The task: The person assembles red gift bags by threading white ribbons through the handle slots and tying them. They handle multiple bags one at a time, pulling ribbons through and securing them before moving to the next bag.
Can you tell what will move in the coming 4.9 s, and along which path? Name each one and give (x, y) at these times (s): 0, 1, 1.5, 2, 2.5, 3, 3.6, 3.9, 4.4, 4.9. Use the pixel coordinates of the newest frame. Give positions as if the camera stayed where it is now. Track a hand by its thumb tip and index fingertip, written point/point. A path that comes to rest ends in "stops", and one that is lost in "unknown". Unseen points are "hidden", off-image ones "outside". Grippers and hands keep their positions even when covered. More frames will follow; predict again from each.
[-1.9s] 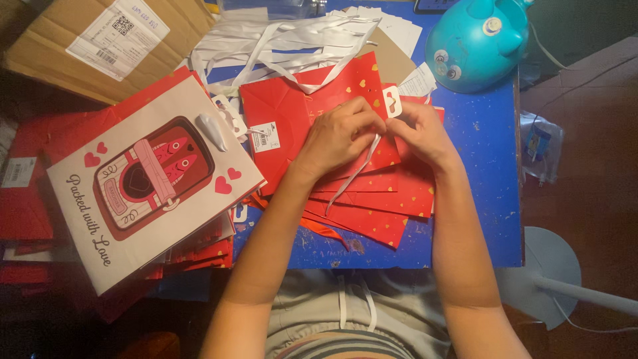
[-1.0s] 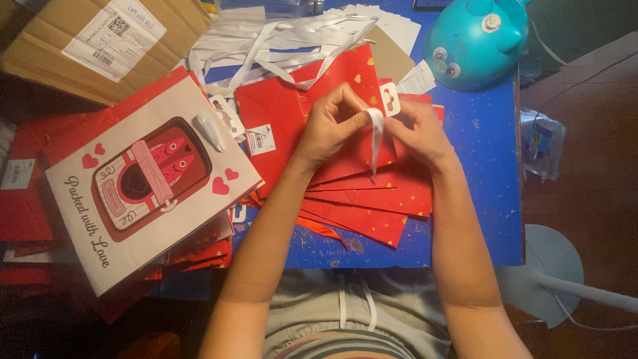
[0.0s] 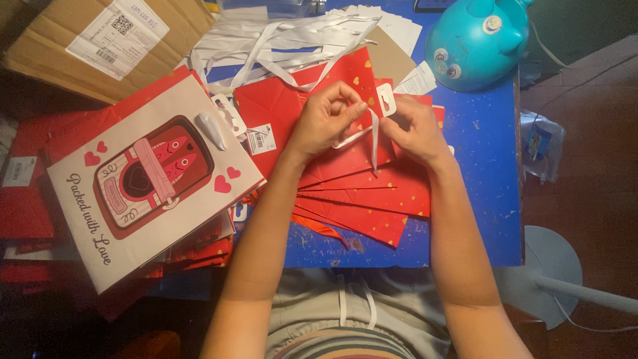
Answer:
red gift bag with gold hearts: (317, 115) (351, 132) (352, 133) (344, 134) (344, 135) (347, 137) (340, 131) stops
white ribbon: (371, 128) (326, 99) (317, 120) (346, 121) (363, 144) (336, 157) (339, 167) (338, 167) (341, 172) (342, 174)
left hand: (364, 105)/(358, 107) (255, 50)/(262, 39) (295, 61)/(284, 38) (352, 92)/(351, 90) (365, 155)/(356, 144) (342, 90)/(335, 82) (358, 88)/(365, 77) (357, 89)/(364, 78) (364, 100)/(368, 92) (367, 107)/(370, 99)
right hand: (383, 122)/(376, 108) (412, 111)/(405, 105) (408, 111)/(398, 102) (403, 112)/(402, 99) (396, 106)/(393, 97) (422, 84)/(408, 94) (399, 99)/(395, 95) (396, 103)/(393, 98) (395, 106)/(393, 103) (397, 110)/(395, 103)

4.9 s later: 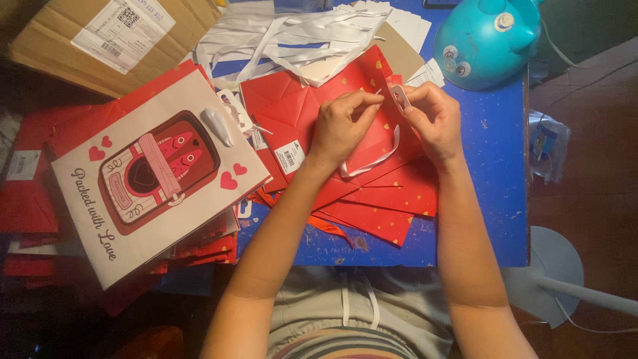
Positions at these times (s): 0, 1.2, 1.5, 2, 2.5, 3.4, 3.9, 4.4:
red gift bag with gold hearts: (347, 130) (337, 142) stops
white ribbon: (348, 173) (333, 183) (333, 183) (345, 166) (357, 153) (362, 151) (367, 146) (371, 140)
left hand: (375, 106)/(378, 97) (373, 113)/(373, 114) (376, 107)/(372, 107) (378, 112)/(374, 106) (376, 111)/(374, 111) stops
right hand: (405, 108)/(404, 102) (381, 117)/(374, 111) (383, 113)/(379, 108) (388, 112)/(389, 87) (400, 91)/(398, 91) (385, 115)/(383, 109) (394, 97)/(392, 100) (396, 94)/(393, 97)

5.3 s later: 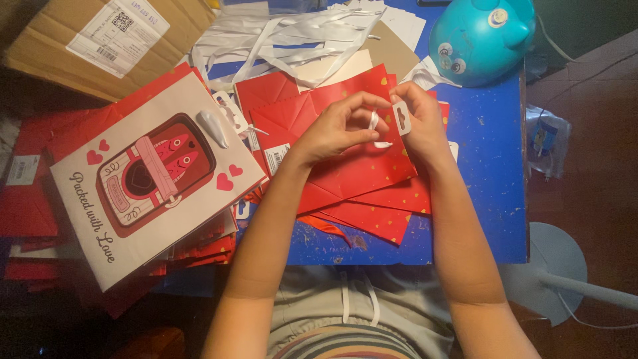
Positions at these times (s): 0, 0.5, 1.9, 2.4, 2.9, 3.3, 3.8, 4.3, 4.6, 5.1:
red gift bag with gold hearts: (334, 140) (336, 141) (334, 140) (335, 142) (336, 141) (336, 142) (334, 139) (334, 135) (330, 133) (327, 126)
white ribbon: (375, 124) (375, 128) (371, 141) (370, 136) (368, 121) (388, 113) (377, 104) (462, 70) (390, 80) (368, 75)
left hand: (376, 137)/(386, 108) (364, 117)/(376, 90) (374, 104)/(363, 111) (377, 111)/(378, 116) (368, 100)/(369, 95) (374, 112)/(373, 101) (406, 140)/(373, 66) (376, 112)/(375, 79) (379, 107)/(377, 73) (375, 107)/(380, 93)
right hand: (390, 94)/(389, 99) (388, 96)/(385, 100) (378, 110)/(378, 103) (383, 108)/(385, 112) (387, 103)/(386, 107) (423, 75)/(415, 86) (388, 98)/(382, 91) (520, 67)/(520, 43) (401, 98)/(378, 98) (400, 110)/(377, 118)

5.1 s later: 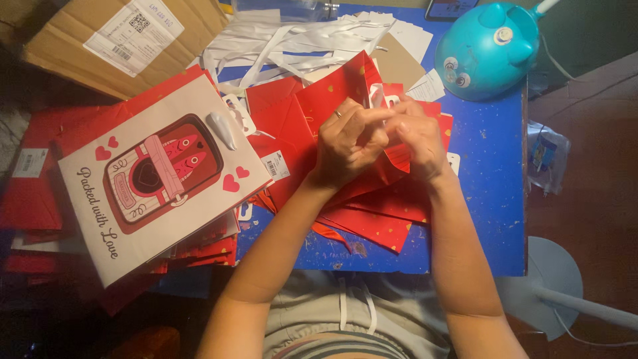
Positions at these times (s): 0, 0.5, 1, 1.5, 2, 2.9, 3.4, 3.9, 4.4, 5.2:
red gift bag with gold hearts: (331, 138) (330, 137) (338, 144) (367, 96) (344, 125) (351, 158) (350, 160) (346, 163) (325, 147) (315, 122)
white ribbon: (378, 97) (386, 131) (395, 109) (389, 92) (411, 130) (475, 205) (475, 205) (475, 205) (475, 205) hidden
white ribbon: hidden hidden hidden hidden hidden (331, 68) (410, 104) (425, 112) (420, 142) (395, 133)
left hand: (380, 121)/(385, 109) (375, 119)/(381, 111) (399, 138)/(399, 121) (412, 172)/(417, 175) (359, 127)/(358, 124) (370, 78)/(357, 62) (423, 114)/(417, 107) (416, 124)/(409, 92) (382, 120)/(382, 113) (368, 115)/(356, 119)
right hand: (403, 125)/(380, 132) (421, 126)/(392, 114) (402, 114)/(386, 100) (431, 134)/(428, 130) (440, 120)/(409, 112) (387, 121)/(386, 112) (428, 87)/(414, 90) (495, 76)/(489, 70) (471, 82)/(464, 77) (403, 108)/(402, 103)

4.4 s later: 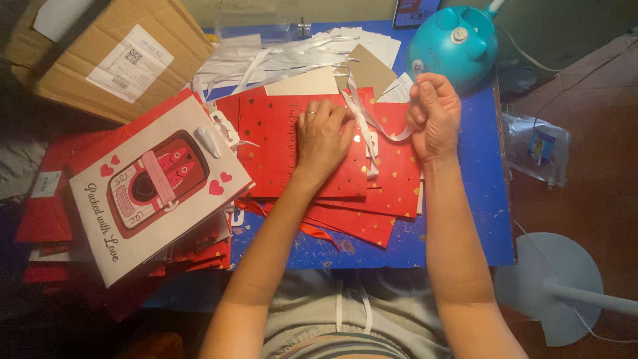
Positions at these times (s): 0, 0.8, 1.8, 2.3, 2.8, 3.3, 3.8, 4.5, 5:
red gift bag with gold hearts: (303, 147) (292, 125) (290, 127) (290, 127) (290, 127) (290, 122) (290, 116) (290, 128) (285, 136)
white ribbon: (387, 134) (365, 128) (352, 128) (349, 125) (342, 120) (335, 120) (332, 113) (333, 125) (320, 127)
left hand: (353, 118)/(352, 112) (341, 115)/(331, 120) (346, 134)/(339, 130) (345, 127)/(339, 126) (336, 110)/(333, 110) (342, 119)/(339, 121) (345, 124)/(340, 117) (343, 139)/(337, 135) (335, 141)/(331, 142)
right hand: (423, 75)/(418, 71) (369, 105)/(368, 101) (358, 129)/(357, 124) (351, 125)/(355, 124) (352, 127)/(355, 122) (354, 126)/(355, 121) (354, 120)/(356, 119) (351, 129)/(358, 131) (328, 128)/(340, 131)

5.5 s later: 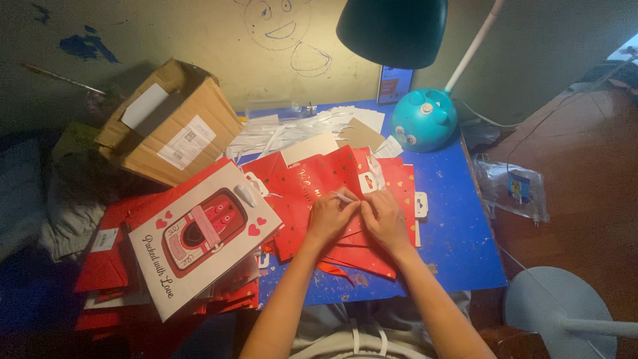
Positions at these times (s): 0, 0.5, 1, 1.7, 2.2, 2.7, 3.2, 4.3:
red gift bag with gold hearts: (324, 197) (320, 192) (336, 186) (316, 205) (311, 204) (313, 203) stops
white ribbon: (347, 197) (355, 195) (362, 194) (328, 206) (348, 218) (350, 219) (349, 224) (345, 225)
left hand: (363, 197)/(357, 196) (369, 193)/(363, 193) (375, 192)/(370, 192) (344, 200)/(340, 200) (349, 212)/(346, 204) (340, 216)/(349, 207) (345, 214)/(348, 204) (351, 214)/(347, 209)
right hand: (359, 197)/(362, 191) (369, 193)/(370, 188) (379, 191)/(379, 185) (360, 210)/(360, 202) stops

